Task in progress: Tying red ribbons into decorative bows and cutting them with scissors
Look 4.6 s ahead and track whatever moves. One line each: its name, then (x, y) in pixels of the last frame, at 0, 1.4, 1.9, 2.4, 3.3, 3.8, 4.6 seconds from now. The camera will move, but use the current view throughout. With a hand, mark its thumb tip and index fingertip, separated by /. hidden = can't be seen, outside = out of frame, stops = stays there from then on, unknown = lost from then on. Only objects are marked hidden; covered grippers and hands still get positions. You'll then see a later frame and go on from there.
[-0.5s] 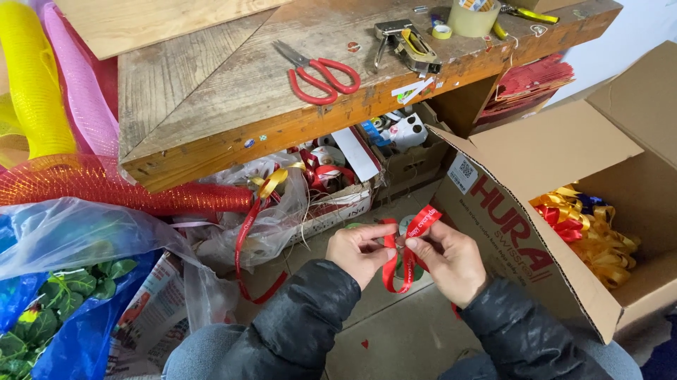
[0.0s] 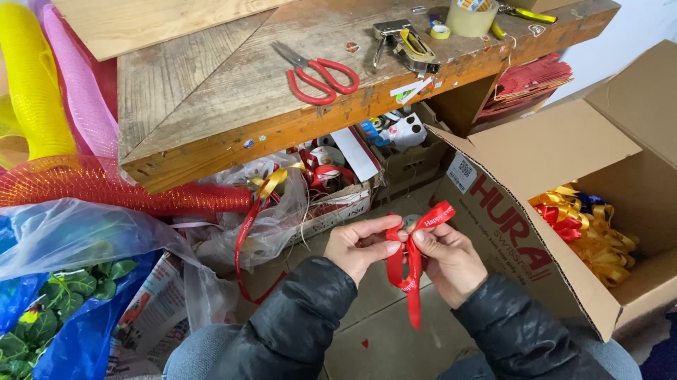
red printed ribbon bow: (410, 241) (474, 293) (505, 315) (449, 222) (420, 235) (421, 235) (408, 233)
left hand: (405, 248)/(398, 219) (416, 261)/(440, 261) (361, 221)/(374, 215) (375, 236)/(375, 194) (403, 251)/(399, 217) (406, 249)/(403, 215) (395, 245)/(397, 219)
right hand: (413, 230)/(408, 227) (471, 313)/(462, 311) (508, 316)/(494, 328) (450, 232)/(450, 232) (420, 234)/(410, 225) (417, 235)/(407, 225) (406, 237)/(406, 238)

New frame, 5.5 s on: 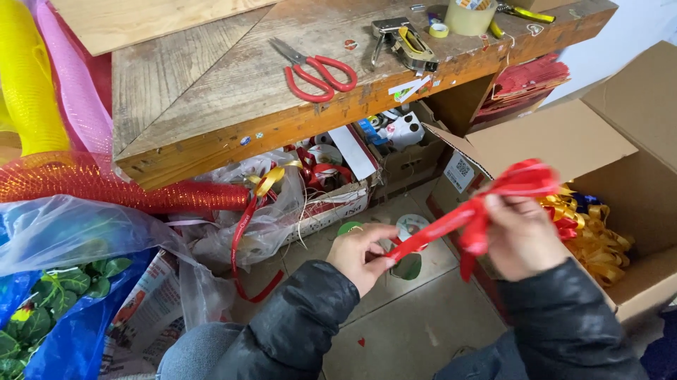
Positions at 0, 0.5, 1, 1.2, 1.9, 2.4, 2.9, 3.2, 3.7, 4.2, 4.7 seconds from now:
red printed ribbon bow: (487, 203) (438, 234) (421, 245) (420, 244) (411, 245) (420, 240) (408, 243) (411, 241) (485, 307) (505, 288) (464, 235)
left hand: (392, 261)/(397, 231) (385, 238)/(396, 235) (392, 253)/(393, 226) (391, 252)/(394, 225) (395, 251)/(396, 223) (395, 247)/(394, 219) (394, 252)/(396, 218) (395, 253)/(395, 216) (412, 283)/(425, 295) (407, 305)/(404, 292) (341, 227)/(347, 199)
right hand: (483, 199)/(484, 206) (431, 233)/(430, 230) (420, 244)/(411, 233) (415, 245)/(408, 233) (410, 244)/(404, 232) (412, 237)/(412, 234) (394, 238)/(387, 232) (401, 239)/(393, 234) (480, 337)/(467, 328) (494, 301)/(488, 303) (462, 244)/(457, 247)

